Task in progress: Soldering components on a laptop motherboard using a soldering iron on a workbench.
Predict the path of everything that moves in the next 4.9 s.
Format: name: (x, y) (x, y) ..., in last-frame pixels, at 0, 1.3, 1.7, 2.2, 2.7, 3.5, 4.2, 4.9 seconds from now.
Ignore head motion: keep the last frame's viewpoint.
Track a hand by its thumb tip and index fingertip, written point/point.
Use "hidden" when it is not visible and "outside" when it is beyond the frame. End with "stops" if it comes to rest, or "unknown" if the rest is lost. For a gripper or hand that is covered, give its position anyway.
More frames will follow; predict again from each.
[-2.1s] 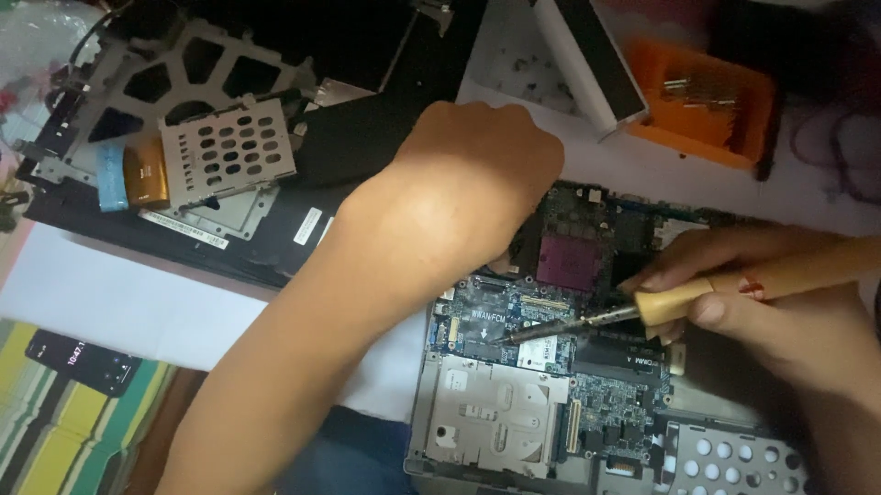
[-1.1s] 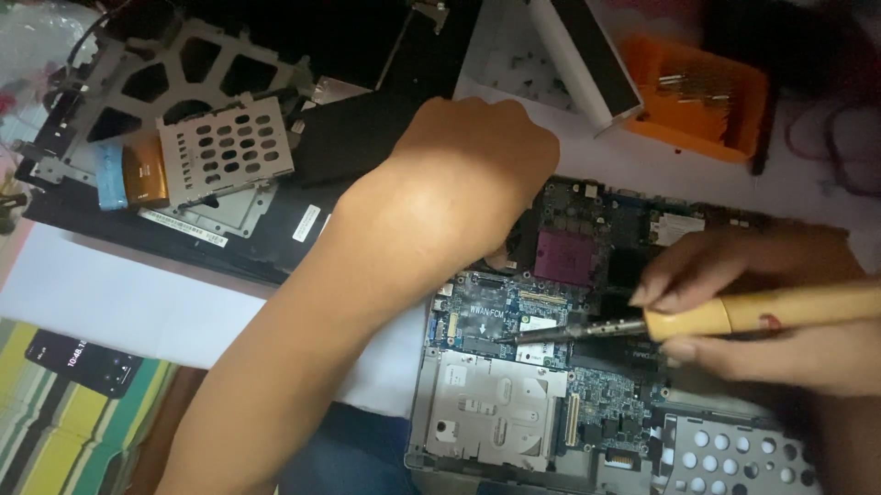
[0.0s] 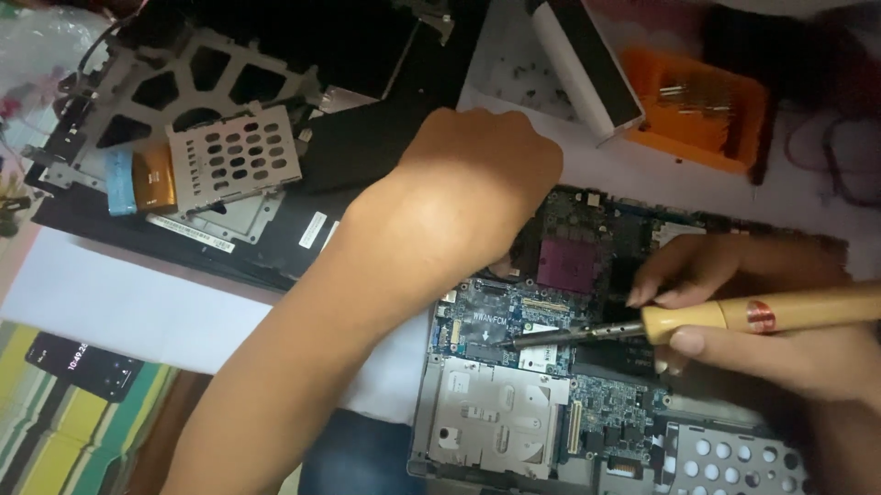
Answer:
wooden-handled soldering iron: (687, 320) (691, 329) (688, 350) (690, 359) (685, 319) (684, 329) (685, 332) (693, 328)
left hand: (484, 255)/(501, 206) (474, 236)/(494, 209) (481, 247)/(494, 210) (481, 240)/(495, 204) (481, 247)/(508, 189) (486, 255)/(506, 201) (482, 256)/(495, 209) (472, 243)/(493, 215)
right hand: (670, 335)/(662, 306) (672, 343)/(666, 314) (670, 379)/(659, 336) (677, 394)/(664, 352) (685, 328)/(671, 310) (670, 347)/(652, 307) (674, 351)/(650, 313) (680, 345)/(662, 306)

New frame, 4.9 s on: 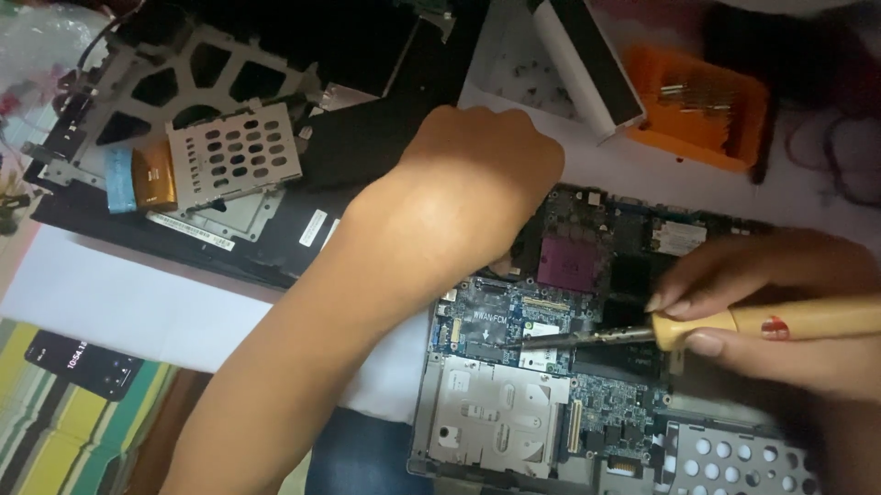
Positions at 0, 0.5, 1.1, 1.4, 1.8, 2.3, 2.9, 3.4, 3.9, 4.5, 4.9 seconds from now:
wooden-handled soldering iron: (697, 325) (702, 323) (696, 323) (697, 322) (696, 323) (699, 324) (703, 327) (695, 327) (697, 326) (703, 327) (796, 288)
left hand: (475, 239)/(496, 211) (484, 256)/(505, 202) (475, 231)/(495, 207) (485, 255)/(505, 200) (488, 255)/(507, 199) (489, 260)/(508, 195) (484, 245)/(512, 191) (485, 257)/(511, 193) (472, 209)/(496, 209) (479, 244)/(499, 204) (470, 232)/(475, 221)
right hand: (683, 341)/(665, 302) (693, 337)/(672, 308) (684, 336)/(662, 301) (688, 339)/(669, 302) (681, 337)/(662, 304) (686, 337)/(669, 303) (693, 345)/(674, 308) (683, 344)/(667, 310) (683, 341)/(662, 307) (691, 338)/(666, 303) (816, 271)/(807, 274)

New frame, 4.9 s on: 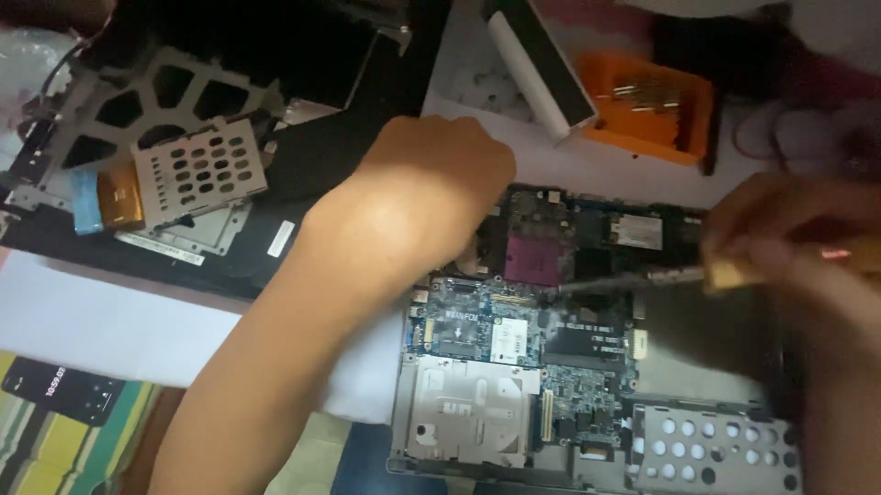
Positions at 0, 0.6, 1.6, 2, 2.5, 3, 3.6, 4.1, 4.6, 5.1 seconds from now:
wooden-handled soldering iron: (730, 271) (742, 308) (681, 351) (679, 349) (678, 352) (684, 354) (691, 354) (696, 354) (688, 347) (710, 346)
left hand: (431, 236)/(436, 225) (452, 254)/(443, 222) (457, 256)/(442, 224) (461, 257)/(455, 213) (467, 262)/(445, 218) (460, 258)/(442, 220) (467, 260)/(448, 213) (467, 266)/(455, 208) (462, 263)/(462, 197) (460, 261)/(437, 220)
right hand: (744, 254)/(739, 257) (736, 308)/(739, 294) (651, 366)/(665, 333) (653, 362)/(671, 336) (641, 365)/(668, 338) (651, 366)/(671, 340) (649, 362)/(681, 344) (667, 360)/(691, 346) (671, 361)/(682, 327) (682, 361)/(698, 326)

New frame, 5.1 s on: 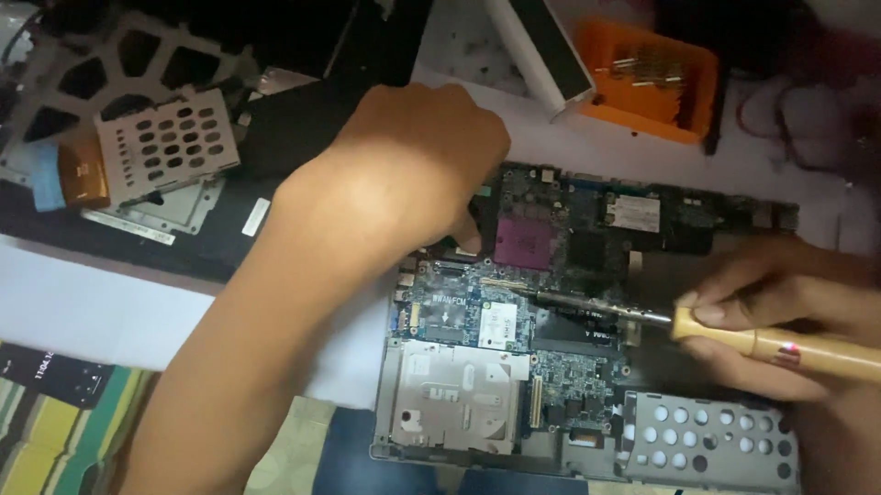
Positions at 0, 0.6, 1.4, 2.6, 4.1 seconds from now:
wooden-handled soldering iron: (714, 333) (717, 326) (718, 325) (728, 318) (728, 311)
left hand: (453, 243)/(429, 199) (461, 240)/(447, 190) (458, 241)/(430, 197) stops
right hand: (684, 348)/(703, 312) (683, 340)/(704, 309) (682, 340)/(708, 311) (690, 326)/(716, 305) (686, 316)/(718, 299)

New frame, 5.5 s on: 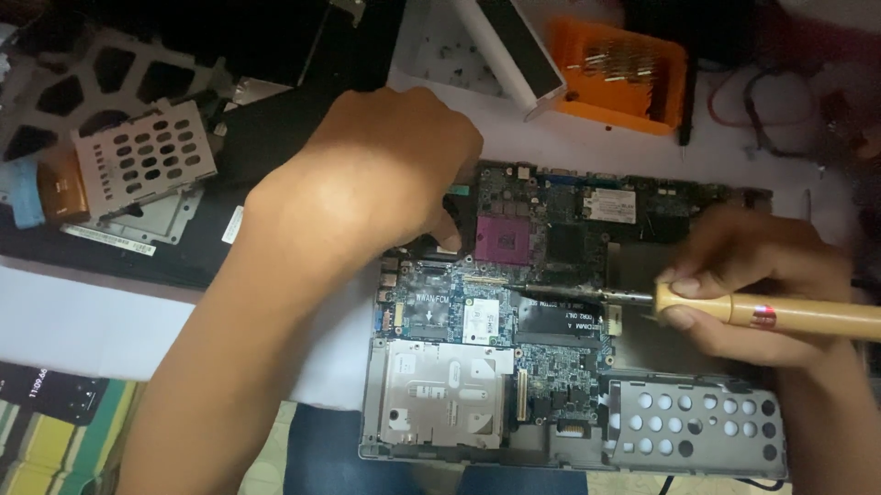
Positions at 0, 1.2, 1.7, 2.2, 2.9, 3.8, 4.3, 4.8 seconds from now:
wooden-handled soldering iron: (697, 305) (687, 341) (695, 342) (696, 330) (713, 308) (691, 309) stops
left hand: (425, 234)/(403, 201) (433, 248)/(411, 200) (432, 248)/(416, 193) (432, 245)/(407, 203) (436, 246)/(427, 190) (441, 248)/(420, 196) (435, 247)/(396, 203) (437, 246)/(398, 202)
right hand: (660, 317)/(690, 298) (669, 366)/(681, 355) (683, 369)/(685, 353) (686, 360)/(685, 337) (691, 335)/(711, 296) (665, 334)/(678, 295) (657, 329)/(678, 298) (657, 337)/(673, 293)

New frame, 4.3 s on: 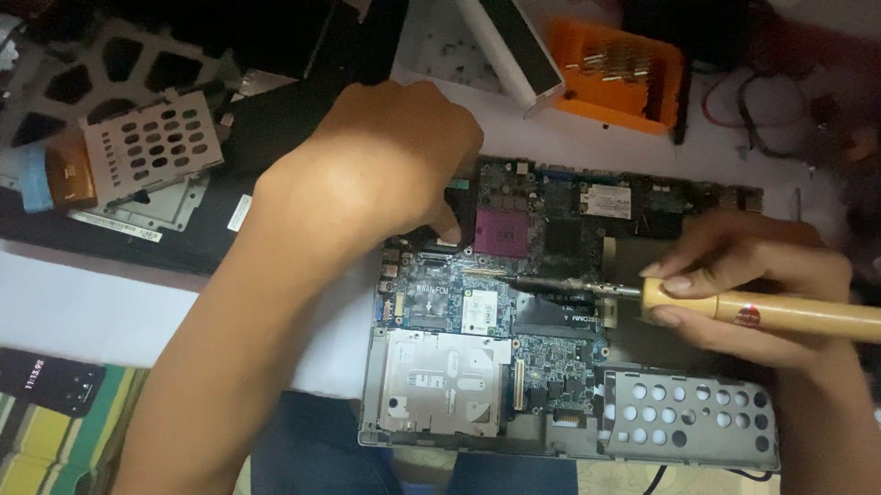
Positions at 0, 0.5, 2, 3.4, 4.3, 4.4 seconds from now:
left hand: (435, 238)/(399, 194) (438, 237)/(400, 192) (433, 237)/(401, 198) (442, 238)/(422, 186) (435, 238)/(403, 196) (439, 238)/(406, 195)
right hand: (651, 320)/(671, 288) (651, 326)/(667, 283) (656, 342)/(666, 312) stops

